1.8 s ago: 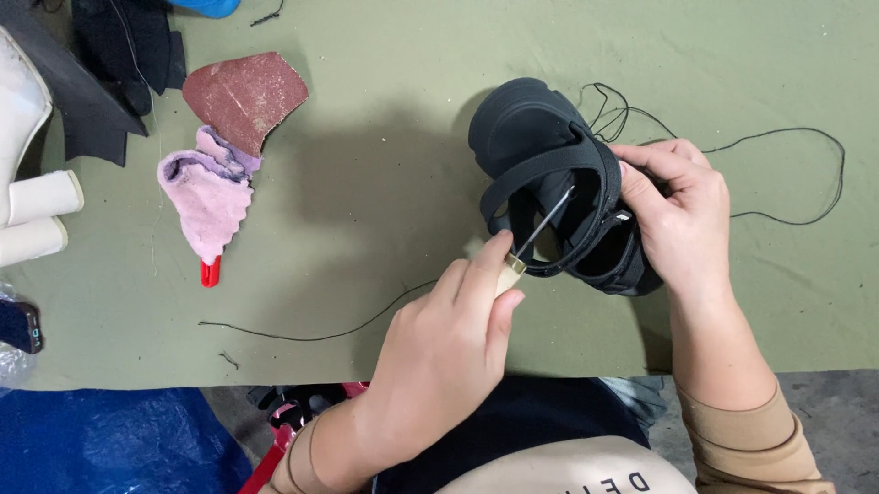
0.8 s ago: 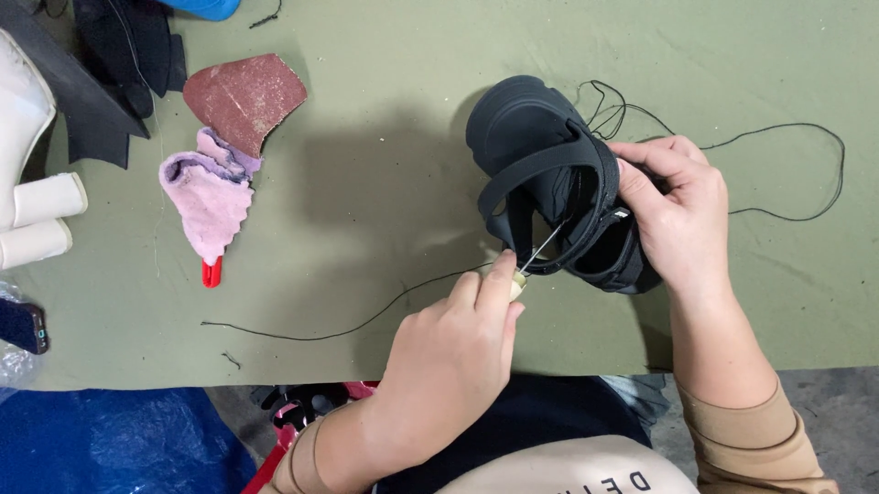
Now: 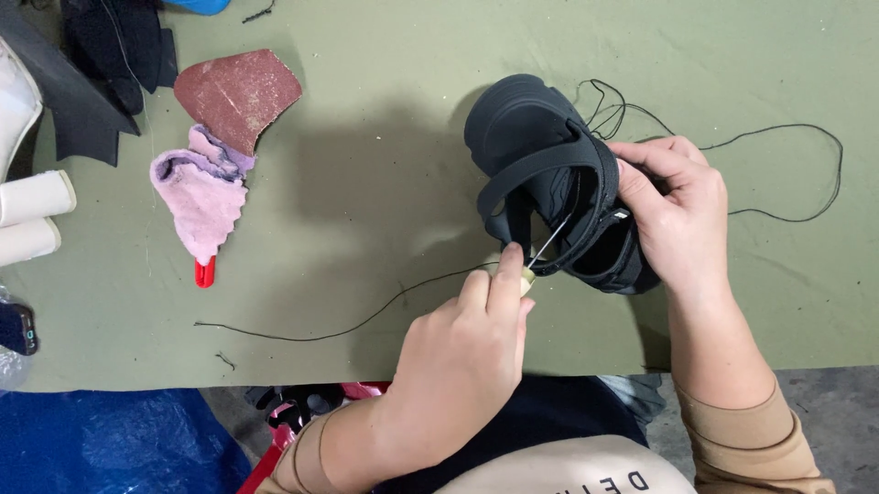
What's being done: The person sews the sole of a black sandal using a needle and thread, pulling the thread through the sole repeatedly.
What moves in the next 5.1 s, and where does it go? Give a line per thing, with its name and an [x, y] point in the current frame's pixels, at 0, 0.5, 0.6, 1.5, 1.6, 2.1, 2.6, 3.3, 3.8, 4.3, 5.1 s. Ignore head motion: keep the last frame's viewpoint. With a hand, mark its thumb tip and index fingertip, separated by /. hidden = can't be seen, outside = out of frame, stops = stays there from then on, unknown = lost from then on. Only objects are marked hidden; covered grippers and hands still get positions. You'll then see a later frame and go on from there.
wooden-handled sewing awl: [523, 277] [527, 255] [523, 250] [531, 242] [532, 245] [517, 240] [511, 245] [521, 248] [517, 259] [506, 267] [499, 269]
left hand: [522, 303]/[514, 250] [528, 284]/[516, 230] [524, 277]/[511, 225] [532, 270]/[518, 215] [532, 272]/[520, 220] [521, 269]/[505, 216] [515, 270]/[500, 219] [518, 276]/[510, 222] [515, 286]/[511, 232] [503, 293]/[501, 238] [495, 294]/[497, 240]

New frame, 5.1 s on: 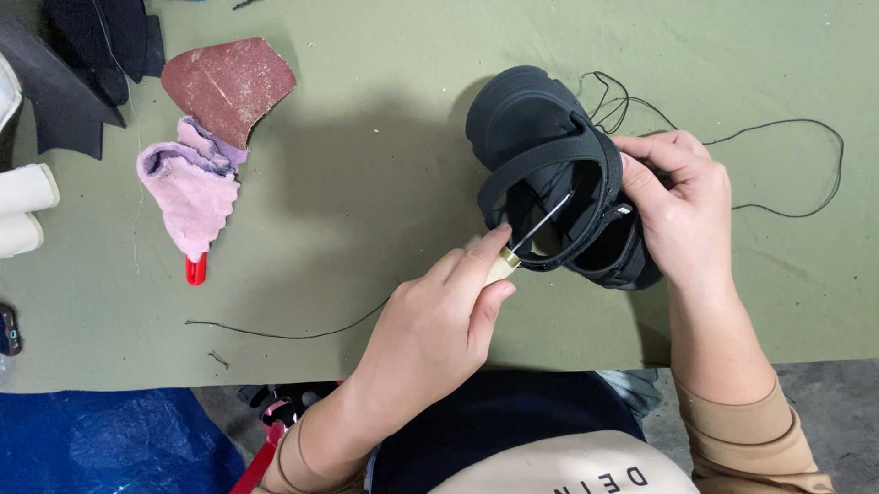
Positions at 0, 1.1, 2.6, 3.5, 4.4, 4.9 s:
black sandal: [562, 180] [561, 181] [562, 182] [582, 205] [515, 248] [505, 243]
wooden-handled sewing awl: [505, 261] [524, 254] [533, 250] hidden [452, 140] [439, 140]
black thread: [769, 123] [769, 123] [769, 123] hidden [678, 145] [665, 151]
left hand: [501, 286]/[503, 231] [517, 281]/[519, 227] [516, 274]/[545, 229] unknown
right hand: [615, 155]/[607, 144] [614, 156]/[607, 142] [618, 155]/[611, 144] [628, 178]/[625, 165] [591, 254]/[581, 232] [559, 226]/[564, 189]

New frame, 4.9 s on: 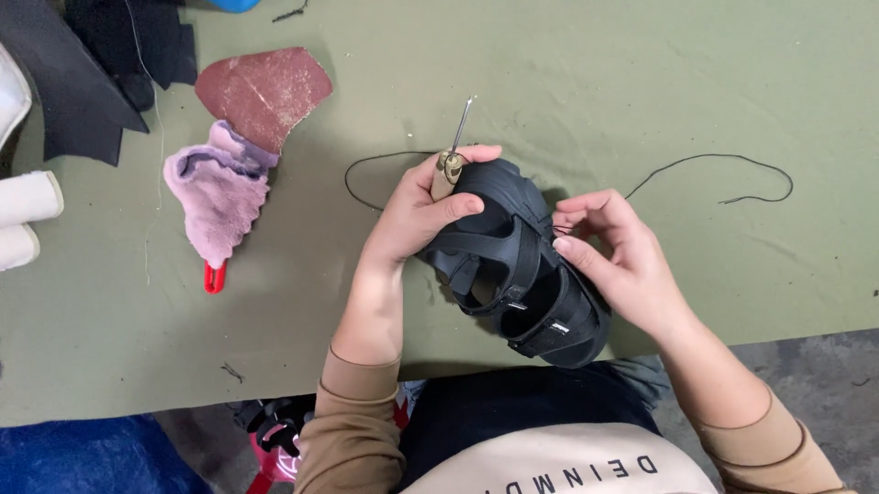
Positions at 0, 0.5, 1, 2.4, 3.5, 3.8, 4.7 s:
black sandal: [514, 261] [492, 282] [495, 283] [506, 301] [504, 297] [503, 295] [500, 290]
wooden-handled sewing awl: [449, 166] [447, 181] [458, 182] [490, 209] [502, 225] [503, 226] [471, 207]
black thread: [652, 174] [638, 189] [646, 197] [651, 197] [633, 209] [630, 211] [636, 227]
left hand: [485, 199]/[492, 155] [476, 210]/[497, 172] [487, 213]/[507, 179] [520, 248]/[522, 223] [526, 261]/[539, 231] [526, 259]/[539, 230] [507, 229]/[506, 208]
right hand: [562, 243]/[564, 210] [548, 252]/[558, 260] [559, 262]/[548, 251] [585, 318]/[573, 288] [620, 298]/[583, 309] [619, 291]/[587, 298] [652, 253]/[660, 235]

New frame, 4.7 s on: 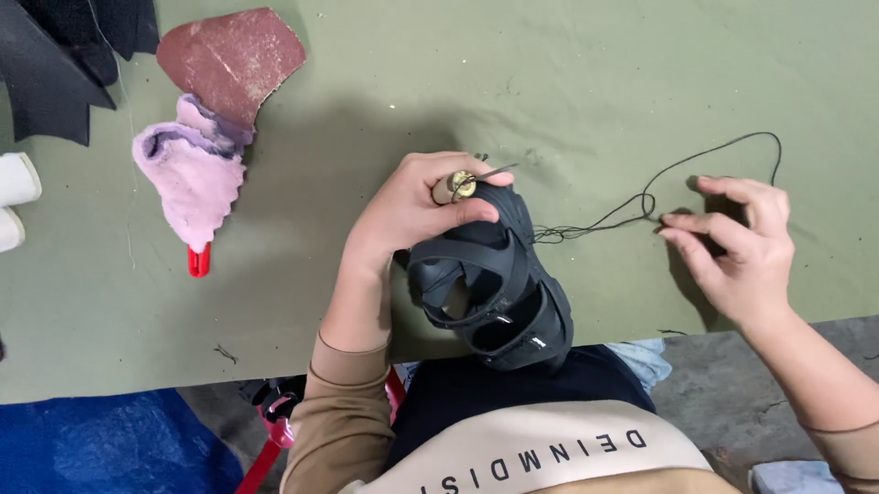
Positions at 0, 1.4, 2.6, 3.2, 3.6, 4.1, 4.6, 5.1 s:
black sandal: [490, 277] [483, 265] [496, 269] [496, 275] [477, 281] [499, 269] [509, 275] [501, 267]
wooden-handled sewing awl: [459, 185] [399, 291] [337, 304] [326, 261] [312, 296] [240, 289] [329, 156] [448, 159]
black thread: [646, 203] [675, 160] [659, 198] [661, 203] [658, 202] [672, 199] [676, 206] [679, 197]
left hand: [498, 211]/[498, 186] [418, 272]/[422, 240] [404, 331]/[401, 333] [364, 282]/[369, 297] [352, 315]/[362, 326] [285, 282]/[287, 282] [357, 185]/[317, 134] [458, 260]/[454, 248]
right hand: [662, 233]/[672, 213] [637, 234]/[636, 241] [558, 284]/[578, 299] [513, 290]/[515, 220] [533, 295]/[556, 219] [552, 301]/[563, 251] [743, 230]/[754, 216] [515, 275]/[527, 193]

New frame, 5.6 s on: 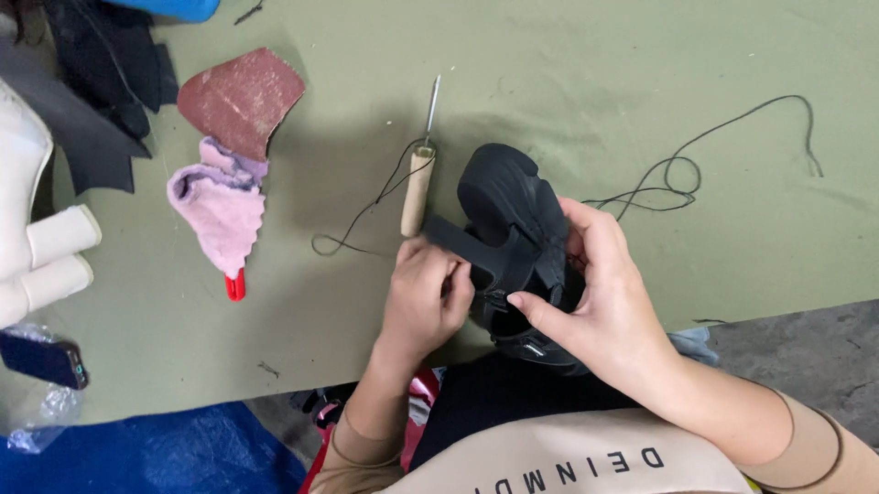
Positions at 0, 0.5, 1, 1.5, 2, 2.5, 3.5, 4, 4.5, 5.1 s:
black sandal: [518, 255] [519, 262] [517, 260] [529, 258] [495, 260] [498, 259] [486, 249] [492, 243] [504, 276] [518, 280]
black thread: [670, 174] [673, 177] [671, 175] [670, 172] [660, 165] [652, 170] [628, 175] [634, 173] [657, 185] [671, 190]
left hand: [463, 264]/[463, 272] [407, 222]/[410, 246] [423, 172]/[432, 202] [430, 181]/[436, 212] [424, 180]/[435, 208] [443, 189]/[447, 207] [483, 240]/[464, 157] [494, 229]/[459, 153] [496, 218]/[434, 151] [510, 223]/[454, 154]
right hand: [519, 299]/[551, 204] [506, 316]/[540, 209] [532, 298]/[554, 212] [581, 280]/[589, 281] [549, 380]/[547, 395] [521, 377]/[548, 384] [493, 365]/[515, 369] [499, 382]/[517, 387] [548, 371]/[546, 377] [523, 377]/[543, 385]

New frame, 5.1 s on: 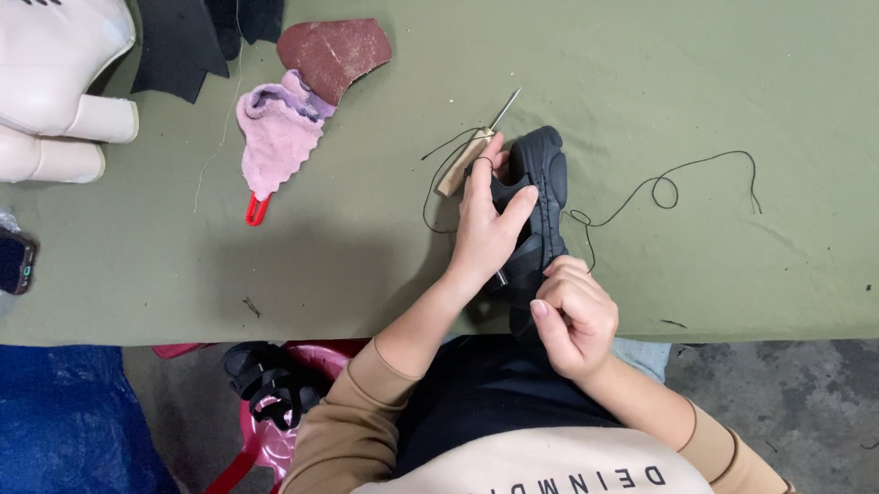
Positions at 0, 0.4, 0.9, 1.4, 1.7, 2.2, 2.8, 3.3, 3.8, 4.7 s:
black sandal: [536, 231] [526, 230] [525, 226] [521, 219] [522, 215] [526, 218] [525, 222] [537, 200] [541, 194] [533, 234]
black thread: [657, 184] [648, 186] [643, 174] [637, 164] [639, 160] [638, 163] [641, 156] [636, 137] [636, 137] [643, 170]
left hand: [535, 190]/[500, 135] [460, 210]/[452, 160] [517, 194]/[536, 129] [524, 202]/[537, 145] [518, 198]/[543, 141] [530, 205]/[545, 147] [520, 208]/[538, 136] [528, 206]/[544, 124] [531, 209]/[544, 122] [399, 170]/[402, 137]
right hand: [532, 299]/[541, 322] [539, 304]/[550, 325] [533, 313]/[554, 333] [520, 312]/[542, 328] [530, 309]/[549, 324] [528, 311]/[548, 326] [587, 289]/[586, 314] [597, 235]/[595, 219] [555, 218]/[568, 205] [565, 240]/[568, 228]

